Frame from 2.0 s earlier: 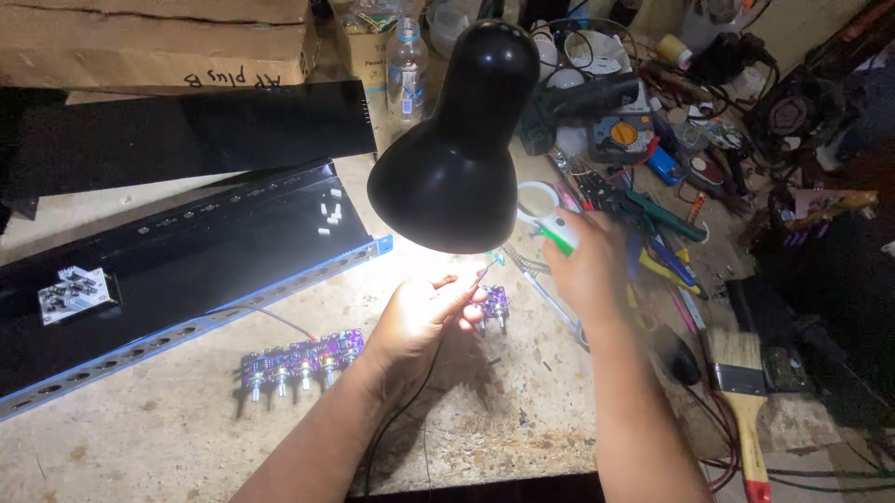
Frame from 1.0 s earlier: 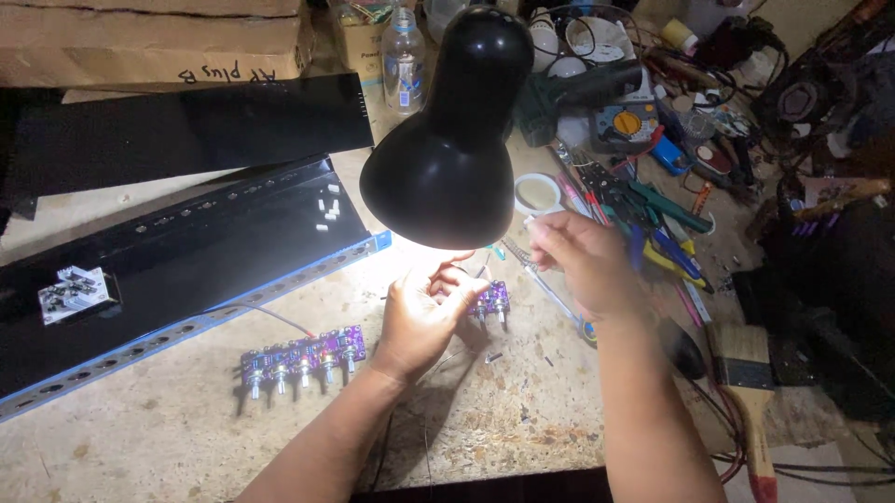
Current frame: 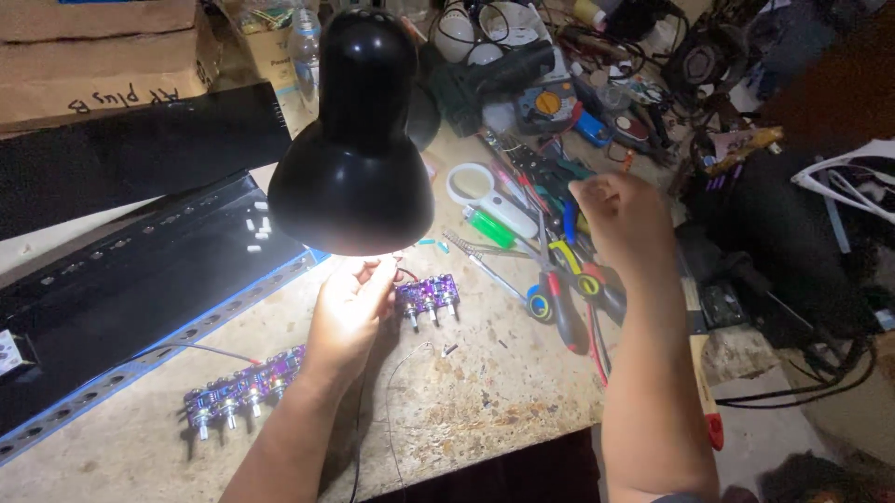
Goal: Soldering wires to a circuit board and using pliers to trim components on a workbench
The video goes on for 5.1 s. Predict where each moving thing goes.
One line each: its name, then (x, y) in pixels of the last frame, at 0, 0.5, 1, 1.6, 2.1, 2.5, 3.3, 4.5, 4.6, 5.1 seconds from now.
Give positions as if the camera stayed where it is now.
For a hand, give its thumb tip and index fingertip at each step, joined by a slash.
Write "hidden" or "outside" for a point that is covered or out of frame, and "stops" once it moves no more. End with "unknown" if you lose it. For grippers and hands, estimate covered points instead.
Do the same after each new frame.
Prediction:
yellow-handled wire strippers: (566, 251) (566, 251) (584, 256) (620, 211) outside (401, 396) (417, 373) (383, 370) stops
thin black cable: (361, 391) (359, 395) (363, 391) (383, 374) (394, 390) (387, 390) (399, 389) (388, 404) stops
left hand: (393, 267)/(399, 264) (397, 266)/(401, 270) (404, 271)/(402, 274) (403, 279)/(401, 272) (419, 293)/(422, 282) (425, 294)/(427, 281) (417, 282)/(421, 283) (412, 282)/(415, 277) stops
right hand: (570, 183)/(579, 197) (587, 273)/(590, 272) (560, 261)/(574, 256) (632, 205)/(635, 223) (562, 334)/(522, 301) (494, 356)/(455, 356) (469, 353)/(437, 357) (445, 356)/(422, 358) stops

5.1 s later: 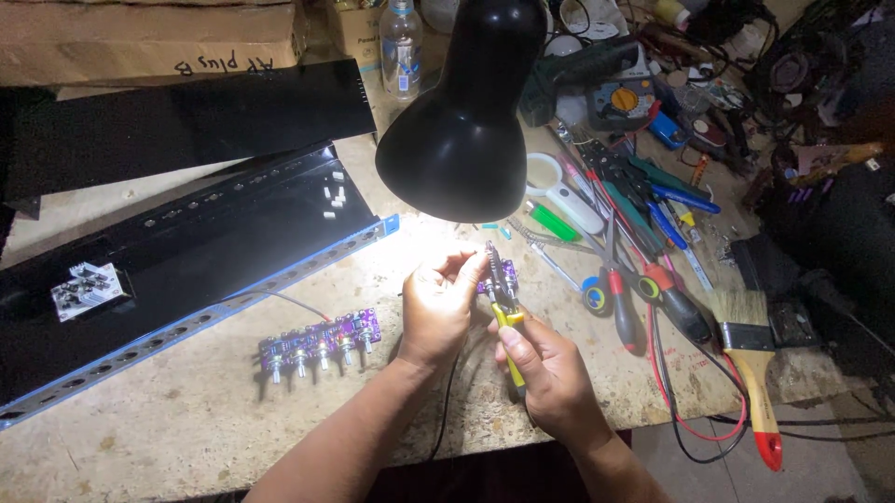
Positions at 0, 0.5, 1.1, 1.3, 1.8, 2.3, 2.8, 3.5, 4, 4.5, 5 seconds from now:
yellow-handled wire strippers: (508, 314) (504, 316) (558, 309) (518, 317) (512, 317) (515, 317) (520, 317) (595, 296) (504, 316) (499, 308) (497, 308)
thin black cable: (452, 372) (446, 382) (442, 377) (440, 390) (439, 399) (436, 401) (434, 401) (435, 391) (447, 365) stops
left hand: (485, 257)/(487, 255) (478, 259)/(475, 257) (475, 254)/(471, 246) (488, 262)/(483, 254) (483, 275)/(484, 259) (488, 273)/(491, 261) (487, 277)/(492, 261) (466, 261)/(459, 276) (478, 259)/(474, 248) (479, 258)/(479, 254) (476, 256)/(478, 255)
right hand: (508, 332)/(487, 335) (509, 334)/(509, 328) (563, 328)/(534, 322) (527, 338)/(507, 328) (522, 340)/(505, 317) (521, 340)/(511, 309) (523, 341)/(520, 308) (603, 312)/(593, 286) (517, 337)/(496, 319) (510, 327)/(488, 313) (505, 331)/(490, 310)

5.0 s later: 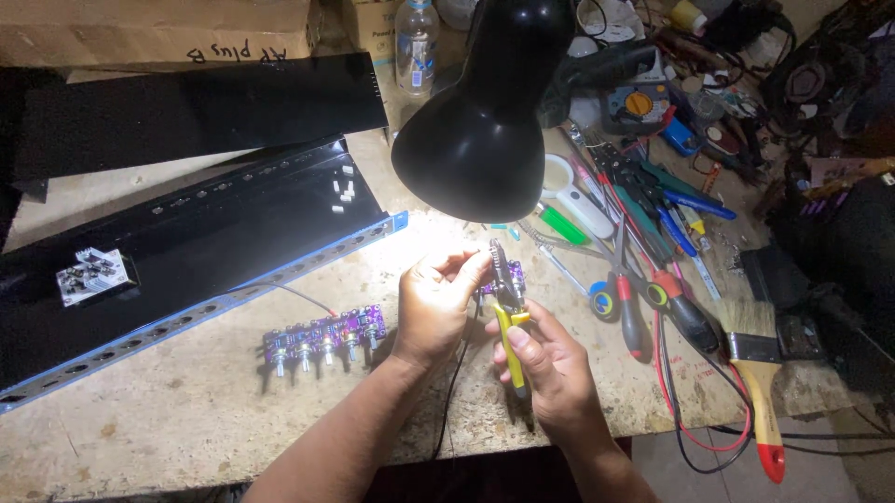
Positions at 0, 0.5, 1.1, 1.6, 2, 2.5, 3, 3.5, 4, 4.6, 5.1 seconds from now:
yellow-handled wire strippers: (509, 312) (567, 291) (610, 253) (629, 249) stops
thin black cable: (456, 369) (455, 367) (447, 373) (450, 372) (459, 367) (449, 376) (446, 380) (451, 381) (450, 382) (445, 391) (454, 375)
left hand: (488, 258)/(489, 257) (482, 256)/(486, 253) (498, 260)/(498, 254) (511, 274)/(509, 263) (515, 280)/(514, 261) (512, 277)/(495, 248) (509, 278)/(488, 248) (513, 280)/(486, 247) (507, 280)/(480, 256) (513, 282)/(476, 278) (508, 279)/(475, 267)
right hand: (514, 335)/(499, 312) (570, 312)/(548, 288) (596, 268)/(619, 232) (533, 278)/(522, 267) (523, 273)/(525, 271) (539, 277)/(538, 258) (530, 278)/(526, 277) (528, 279)/(524, 273) (527, 280)/(526, 267) (528, 279)/(526, 284) (524, 290)/(530, 281)

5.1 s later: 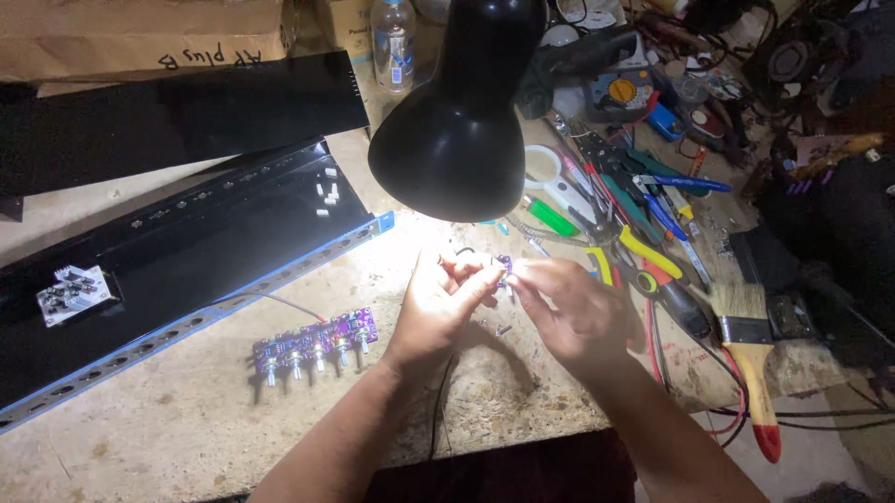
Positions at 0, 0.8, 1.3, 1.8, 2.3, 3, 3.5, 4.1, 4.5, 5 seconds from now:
thin black cable: (446, 374) (442, 382) (441, 386) (443, 381) (434, 397) (442, 378) (444, 375) (424, 386) (421, 441) (423, 395)
left hand: (496, 275)/(463, 264) (508, 291)/(463, 281) (504, 277)/(463, 268) (506, 282)/(469, 267) (508, 287)/(468, 284) (498, 277)/(459, 265) (499, 283)/(464, 268) (481, 280)/(446, 264) (446, 323)/(431, 314) (438, 333)/(414, 321)
right hand: (512, 286)/(518, 277) (530, 284)/(522, 282) (541, 265)/(530, 288) (523, 294)/(520, 283) (526, 279)/(517, 290) (531, 275)/(533, 261) (524, 282)/(519, 277) (480, 330)/(485, 308) (489, 314)/(484, 310) (822, 335)/(820, 328)

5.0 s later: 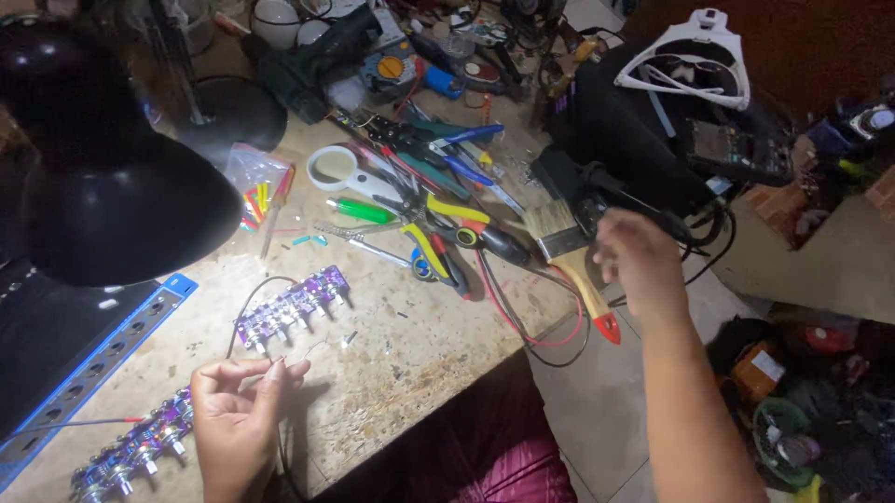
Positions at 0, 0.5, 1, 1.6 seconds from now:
thin black cable: (281, 444) (283, 449) (284, 462) (289, 471)
wooden paintbrush with red tip: (571, 258) (531, 233) stops
black soldering iron: (640, 207) (640, 207) (668, 215) (668, 238)
right hand: (608, 228)/(610, 222) (547, 226)/(549, 221) (690, 222)/(685, 217) (666, 247)/(658, 239)

